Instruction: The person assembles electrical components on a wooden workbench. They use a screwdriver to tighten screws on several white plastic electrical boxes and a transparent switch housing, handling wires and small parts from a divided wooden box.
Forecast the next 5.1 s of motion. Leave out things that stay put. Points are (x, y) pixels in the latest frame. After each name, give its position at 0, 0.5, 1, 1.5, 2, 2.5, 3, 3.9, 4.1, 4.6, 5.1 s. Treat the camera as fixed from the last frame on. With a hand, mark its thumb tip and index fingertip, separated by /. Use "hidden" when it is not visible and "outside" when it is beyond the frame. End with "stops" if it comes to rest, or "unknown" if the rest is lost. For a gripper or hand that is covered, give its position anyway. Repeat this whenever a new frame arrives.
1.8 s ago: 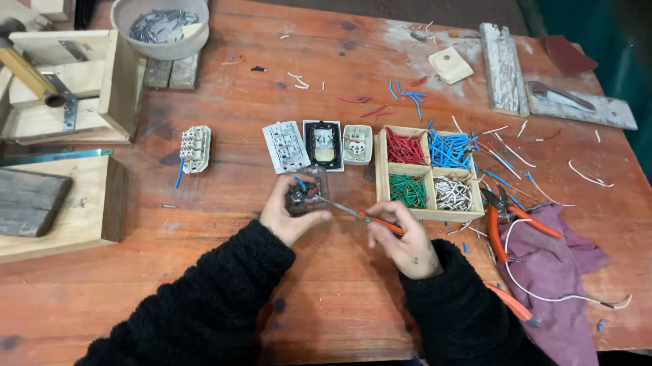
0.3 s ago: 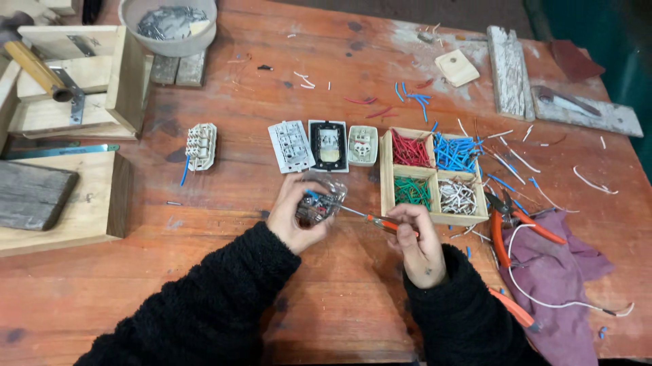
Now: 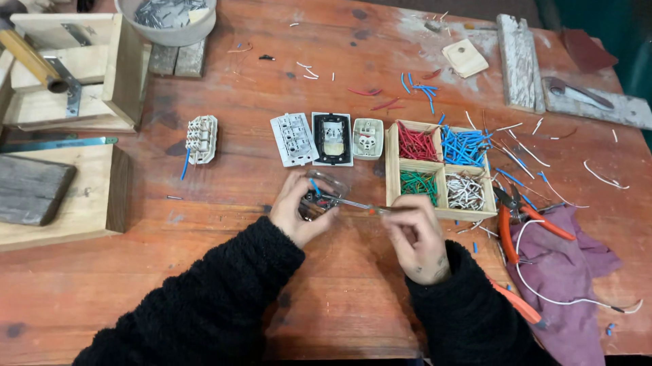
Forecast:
transparent switch housing: (321, 197) (326, 203) (326, 203) (334, 215) (330, 225) (347, 241) (332, 220) (335, 219) (338, 224) (332, 216) (324, 209)
orange-handled screwdriver: (377, 209) (375, 221) (376, 220) (446, 216) (488, 210) (537, 204) (597, 196) (460, 273) (390, 271) (418, 309) (420, 322)
short blue wire: (315, 187) (318, 190) (316, 189) (343, 218) (343, 221) (368, 233) (533, 168) hidden hidden hidden hidden
short red wire: hidden hidden hidden (350, 232) (356, 248) (362, 266) (347, 244) (340, 237) (352, 249) (397, 286) hidden
left hand: (339, 210)/(328, 189) (343, 220)/(335, 196) (341, 221)/(334, 199) (348, 232)/(344, 207) (351, 246)/(345, 223) (360, 258)/(363, 235) (341, 239)/(343, 216) (351, 249)/(342, 215) (351, 248)/(346, 219) (347, 235)/(342, 211) (340, 228)/(336, 205)
right hand: (389, 221)/(388, 217) (394, 238)/(392, 231) (395, 238)/(394, 230) (467, 208)/(465, 194) (347, 226)/(351, 222) (379, 239)/(377, 235) (559, 171)/(570, 180) (439, 264)/(439, 256) (362, 268)/(371, 246) (393, 292)/(396, 287) (463, 150)/(468, 143)

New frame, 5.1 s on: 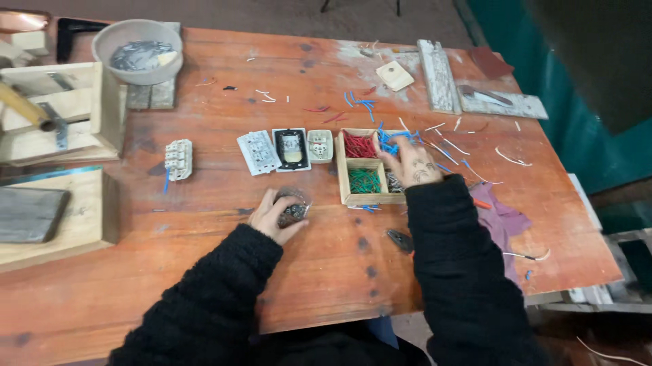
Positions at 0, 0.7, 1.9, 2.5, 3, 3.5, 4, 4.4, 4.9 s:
transparent switch housing: (292, 208) (232, 165) stops
orange-handled screwdriver: (374, 282) (382, 299) (383, 301) (383, 299) (370, 241) (385, 248) (345, 190) (330, 195) (338, 193)
white terminal module with blue wire: (178, 160) (178, 160) (178, 160) (178, 160) (178, 160) (188, 152) (292, 175) (300, 185) (298, 187)
left hand: (308, 223)/(302, 203) (244, 172)/(223, 155) (306, 151)/(302, 140) (324, 121)/(321, 112) (147, 197)/(127, 189) (206, 163)/(177, 149) (312, 190)/(289, 164) (307, 204)/(298, 169) (316, 203)/(306, 173)
right hand: (391, 147)/(396, 142) (385, 261)/(381, 267) (379, 268)/(373, 275) (378, 269)/(371, 272) (387, 253)/(379, 239) (396, 248)/(385, 249) (321, 193)/(330, 175) (310, 195)/(312, 184) (313, 194)/(314, 185)

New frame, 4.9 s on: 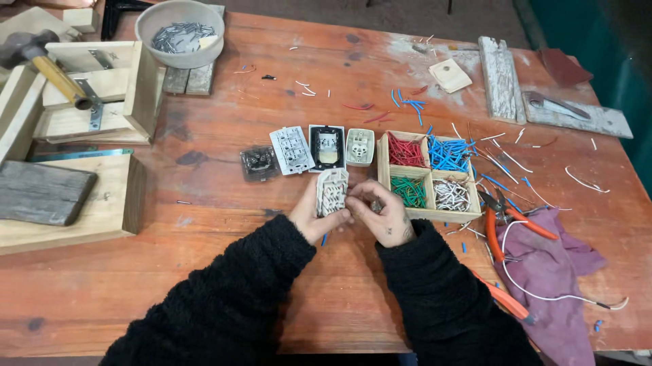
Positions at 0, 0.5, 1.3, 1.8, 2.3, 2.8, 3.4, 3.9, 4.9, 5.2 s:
orange-handled screwdriver: (375, 204) (362, 187) (367, 208) (362, 214) (363, 207) (357, 209) stops
white terminal module with blue wire: (331, 193) (318, 198) (311, 201) (313, 198) (314, 197) (317, 202) (318, 206) (320, 206) (325, 199) (325, 200)
left hand: (348, 213)/(341, 178) (322, 180)/(337, 183) (309, 171)/(331, 183) (297, 164)/(326, 182) (294, 168)/(325, 182) (303, 168)/(332, 193) (300, 170)/(335, 196) (300, 168)/(336, 196) (310, 165)/(338, 189) (312, 165)/(338, 189)
right hand: (347, 202)/(349, 192) (366, 197)/(358, 179) (372, 210)/(378, 202) (364, 214)/(369, 207) (373, 203)/(377, 201) (362, 214)/(357, 210) (370, 210)/(366, 204) (373, 212)/(365, 202) (373, 208)/(371, 196) (377, 205)/(378, 194)

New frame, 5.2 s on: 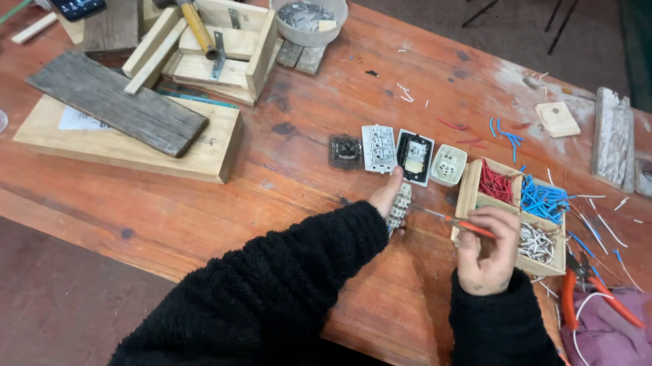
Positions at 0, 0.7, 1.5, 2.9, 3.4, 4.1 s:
orange-handled screwdriver: (452, 221) (462, 226) (455, 229) (455, 223) (456, 227) (443, 232)
left hand: (401, 168)/(415, 199) (400, 170)/(413, 204) (387, 164)/(415, 198) (389, 164)/(412, 196) (383, 160)/(412, 192) (381, 163)/(407, 192)
right hand: (477, 228)/(479, 217) (469, 235)/(469, 222) (472, 238)/(470, 231) (471, 231)/(469, 218) (482, 236)/(477, 230) (457, 237)/(453, 229)

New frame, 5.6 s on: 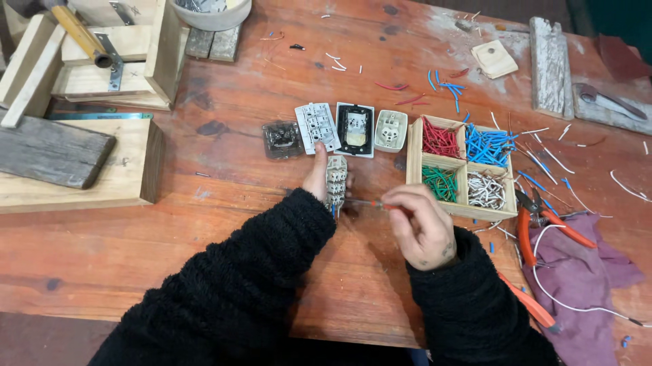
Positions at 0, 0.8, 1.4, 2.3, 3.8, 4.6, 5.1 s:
orange-handled screwdriver: (381, 204) (385, 205) (388, 202) (381, 201) (392, 200) (390, 194) (385, 201)
left hand: (319, 143)/(352, 167) (316, 144)/(353, 168) (318, 143)/(354, 168) (316, 144)/(352, 168) (323, 145)/(355, 168) (326, 147)/(359, 172) (332, 147)/(358, 171)
right hand: (393, 205)/(386, 195) (397, 210)/(390, 194) (402, 205)/(394, 188) (393, 210)/(389, 194) (403, 205)/(395, 192) (415, 200)/(409, 195) (401, 210)/(389, 203)

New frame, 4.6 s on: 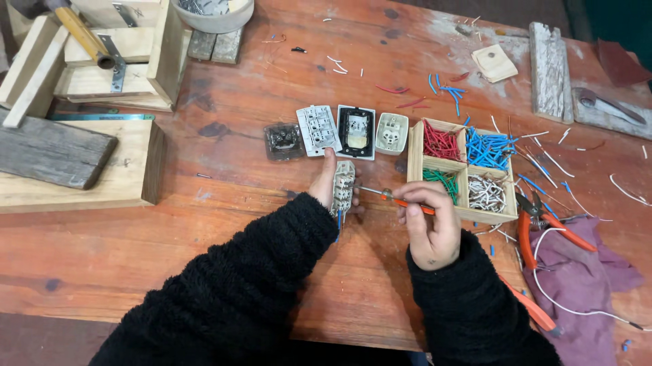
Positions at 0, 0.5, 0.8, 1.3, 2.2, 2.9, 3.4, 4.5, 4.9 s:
left hand: (326, 149)/(360, 174) (332, 149)/(358, 173) (326, 149)/(354, 171) (336, 154)/(360, 178) stops
right hand: (416, 202)/(409, 196) (402, 212)/(390, 205) (401, 208)/(395, 198) (417, 206)/(407, 194) (413, 201)/(409, 188) (415, 202)/(407, 193) (408, 205)/(405, 189) (403, 207)/(397, 197) (406, 205)/(404, 197)

